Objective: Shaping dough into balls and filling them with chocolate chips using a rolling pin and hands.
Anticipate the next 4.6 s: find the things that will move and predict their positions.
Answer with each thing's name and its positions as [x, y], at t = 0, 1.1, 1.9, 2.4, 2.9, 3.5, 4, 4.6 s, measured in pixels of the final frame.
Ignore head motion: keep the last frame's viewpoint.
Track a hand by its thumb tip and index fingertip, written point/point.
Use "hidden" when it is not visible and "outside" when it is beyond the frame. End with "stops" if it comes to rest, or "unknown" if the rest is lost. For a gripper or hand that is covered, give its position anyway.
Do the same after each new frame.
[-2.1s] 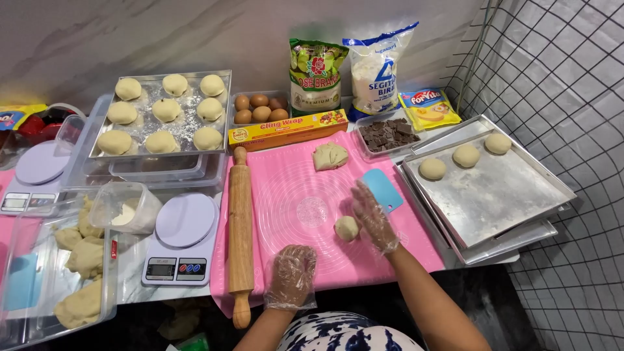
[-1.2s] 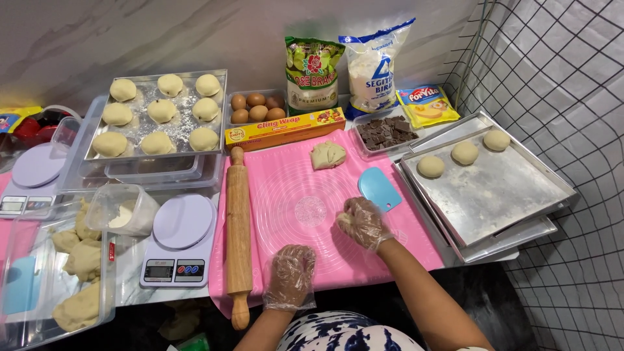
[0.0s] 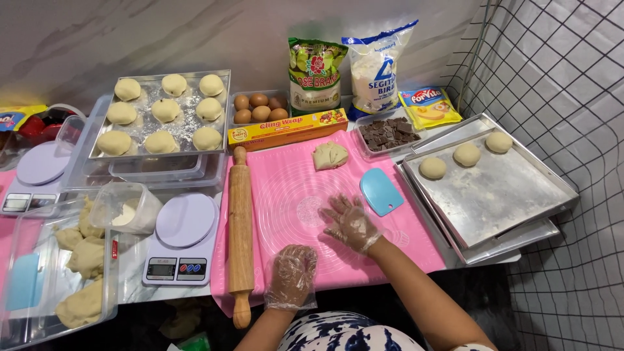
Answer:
right hand: [325, 230]/[320, 206] [317, 229]/[320, 201] [326, 234]/[329, 223] [336, 222]/[337, 219] [336, 223]/[333, 202] [342, 219]/[330, 200] [324, 235]/[319, 217] [338, 202]/[340, 192]

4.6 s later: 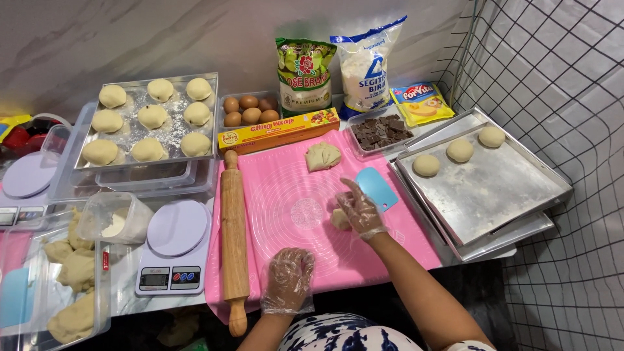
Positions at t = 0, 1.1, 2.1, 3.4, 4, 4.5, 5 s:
right hand: [332, 203]/[333, 193] [317, 232]/[323, 203] [307, 208]/[320, 177] [302, 207]/[313, 176] [317, 195]/[330, 169] [339, 209]/[351, 184] [314, 247]/[306, 223]

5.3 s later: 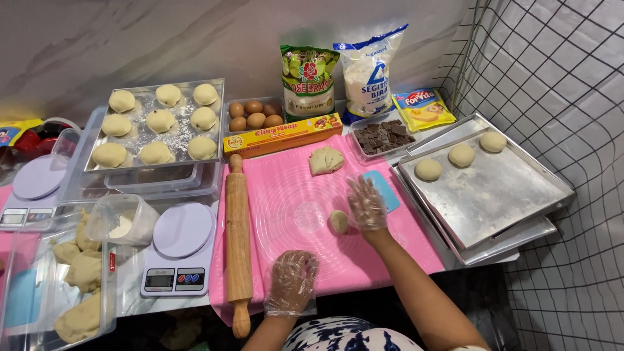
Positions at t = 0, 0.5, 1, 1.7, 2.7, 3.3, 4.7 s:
right hand: [354, 203]/[346, 184] [320, 235]/[320, 207] [304, 244]/[307, 213] [308, 244]/[309, 214] [330, 200]/[338, 180] [346, 223]/[332, 200] [324, 243]/[317, 218]

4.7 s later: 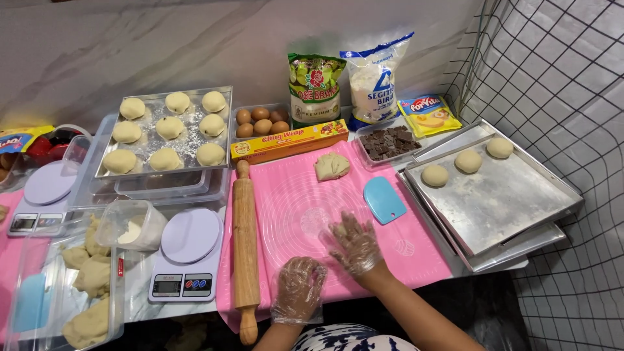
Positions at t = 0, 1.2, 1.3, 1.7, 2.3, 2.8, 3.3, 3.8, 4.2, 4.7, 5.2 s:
small dough ball: [340, 232] hidden hidden hidden hidden hidden hidden hidden hidden hidden [343, 211]
left hand: [320, 269]/[314, 266] [320, 267]/[317, 269] [320, 268]/[315, 266] [316, 269]/[314, 270] [319, 270]/[314, 266] [316, 269]/[314, 262] [320, 269]/[315, 270] [319, 269]/[314, 267] [322, 264]/[314, 250] [379, 259]/[372, 246] [294, 293]/[331, 290]
right hand: [330, 249]/[324, 224] [314, 216]/[321, 187] [309, 230]/[309, 205] [325, 208]/[336, 183] [327, 230]/[336, 204] [302, 246]/[305, 214] [314, 202]/[322, 183] [333, 228]/[348, 198] [316, 220]/[325, 187] [351, 255]/[358, 208] [338, 190]/[344, 167]

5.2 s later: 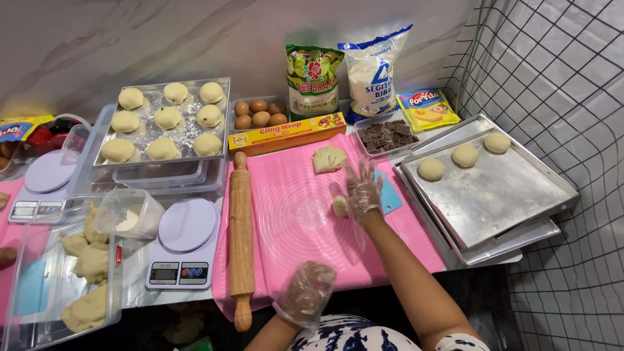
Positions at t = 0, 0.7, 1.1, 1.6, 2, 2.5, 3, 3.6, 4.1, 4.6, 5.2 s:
small dough ball: [340, 206] hidden hidden hidden hidden hidden hidden hidden [343, 233] [335, 233] [326, 234]
left hand: [290, 286]/[327, 284] [304, 254]/[305, 255] [305, 255]/[307, 265] [305, 256]/[304, 263] [304, 255]/[305, 262] [303, 255]/[305, 263] [304, 255]/[305, 261] [304, 256]/[303, 266] [292, 270]/[296, 264] [301, 262]/[300, 272] [308, 259]/[305, 256]
right hand: [336, 184]/[342, 162] [311, 201]/[320, 175] [323, 234]/[320, 209] [299, 237]/[295, 211] [326, 207]/[327, 185] [328, 226]/[325, 203] [298, 242]/[290, 217] [322, 203]/[325, 181] [336, 232]/[343, 232] [313, 234]/[315, 205] [421, 194]/[392, 149]

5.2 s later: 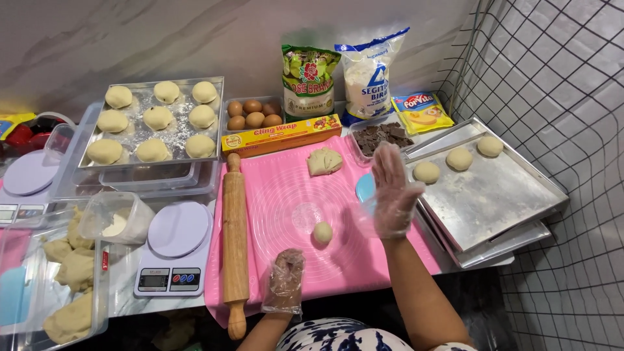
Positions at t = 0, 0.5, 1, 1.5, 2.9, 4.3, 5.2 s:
wooden rolling pin: [234, 238] [234, 238] [234, 238] [237, 237] [300, 230] [311, 245] [313, 249]
left hand: [303, 258]/[300, 255] [332, 288]/[345, 287] [292, 263]/[308, 257] [268, 262]/[238, 242] [293, 275]/[284, 253] [285, 289]/[303, 247] [294, 280]/[307, 251]
right hand: [420, 191]/[390, 147] [355, 250]/[375, 205] [361, 215]/[377, 189] [311, 239]/[307, 222] [310, 208]/[298, 188] [334, 231]/[332, 210] [340, 238]/[337, 213]

